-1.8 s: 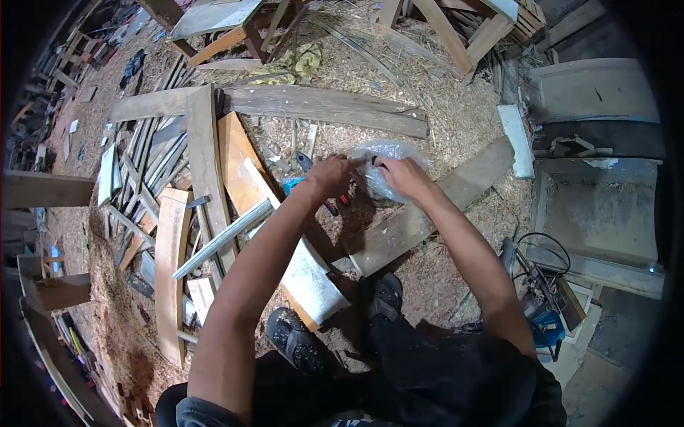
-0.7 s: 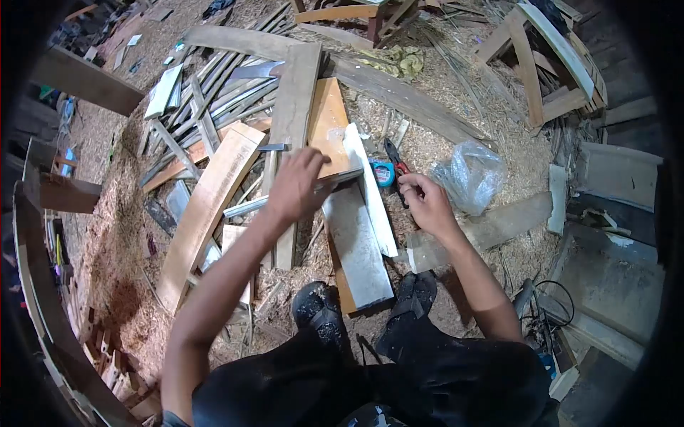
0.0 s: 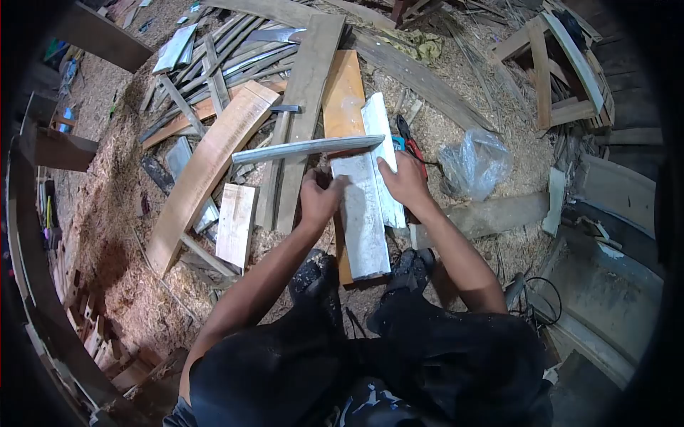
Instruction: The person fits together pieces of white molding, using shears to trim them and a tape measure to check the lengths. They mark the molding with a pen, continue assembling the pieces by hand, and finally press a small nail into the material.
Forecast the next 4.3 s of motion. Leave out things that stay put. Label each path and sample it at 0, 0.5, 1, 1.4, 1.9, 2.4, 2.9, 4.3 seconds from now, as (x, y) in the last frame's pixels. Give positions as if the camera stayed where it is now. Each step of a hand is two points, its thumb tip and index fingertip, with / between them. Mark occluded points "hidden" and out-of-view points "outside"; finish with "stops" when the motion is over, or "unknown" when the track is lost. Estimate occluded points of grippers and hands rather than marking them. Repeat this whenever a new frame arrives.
white molding with a long white board joined at an angle: (326, 145) (325, 146) (334, 144) (341, 155) (347, 67) (313, 17) (307, 66) (319, 67)
flat white painted board: (361, 217) (361, 215) (362, 214) (361, 220) (348, 170) (346, 132) (348, 146) hidden
left hand: (344, 176)/(336, 173) (354, 187)/(325, 172) (366, 209)/(327, 169) (346, 185)/(334, 176) (345, 121)/(361, 123) (355, 99)/(353, 89) (336, 137)/(345, 108) (385, 136)/(374, 111)
right hand: (381, 160)/(390, 165) (381, 161)/(387, 163) (386, 162)/(391, 165) (385, 172)/(389, 170) (408, 112)/(419, 122) (399, 101)/(416, 77) (390, 131)/(415, 103) (397, 125)/(416, 98)

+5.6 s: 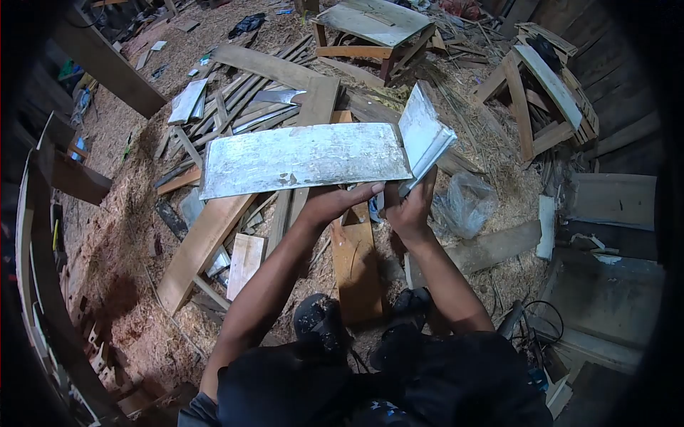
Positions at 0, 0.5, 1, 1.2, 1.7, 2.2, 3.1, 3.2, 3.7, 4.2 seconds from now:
white molding with a long white board joined at an angle: (328, 155) (326, 156) (317, 160) (316, 159) (305, 163) (307, 161) (308, 163) (309, 164) (305, 176) (323, 166)
flat white painted board: hidden (376, 197) (382, 198) (383, 197) (371, 206) (369, 204) (365, 210) (364, 210) (356, 209) (341, 207)
small nail: hidden hidden hidden (413, 204) (365, 159) (367, 153) (342, 166) (338, 167) (341, 180) hidden
left hand: (381, 187)/(377, 166) (376, 192)/(371, 164) (375, 187)/(370, 166) (374, 184)/(370, 170) (369, 187)/(364, 165) (371, 187)/(366, 155) (369, 187)/(371, 169) (370, 190)/(371, 174) (366, 200)/(365, 187) (334, 203)/(315, 124)
right hand: (388, 178)/(403, 155) (384, 182)/(400, 159) (414, 203)/(444, 173) (439, 207)/(451, 167) (351, 162)/(355, 154) (369, 163)/(361, 138) (356, 173)/(350, 158) (353, 173)/(348, 160) (359, 189)/(349, 171) (362, 191)/(355, 172)

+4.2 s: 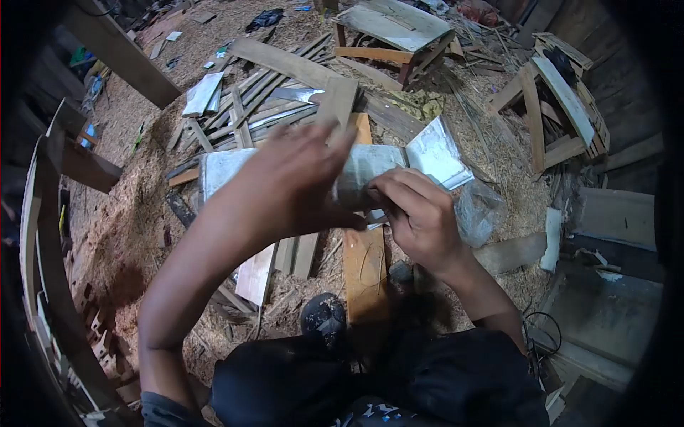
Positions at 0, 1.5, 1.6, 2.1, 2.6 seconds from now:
left hand: (356, 212)/(343, 133) (370, 197)/(366, 171) (371, 201)/(370, 180) (375, 199)/(377, 185) (377, 201)/(375, 185)
right hand: (384, 201)/(379, 183) (391, 192)/(391, 180) (388, 193)/(389, 181) (392, 193)/(394, 182) (393, 200)/(397, 186)

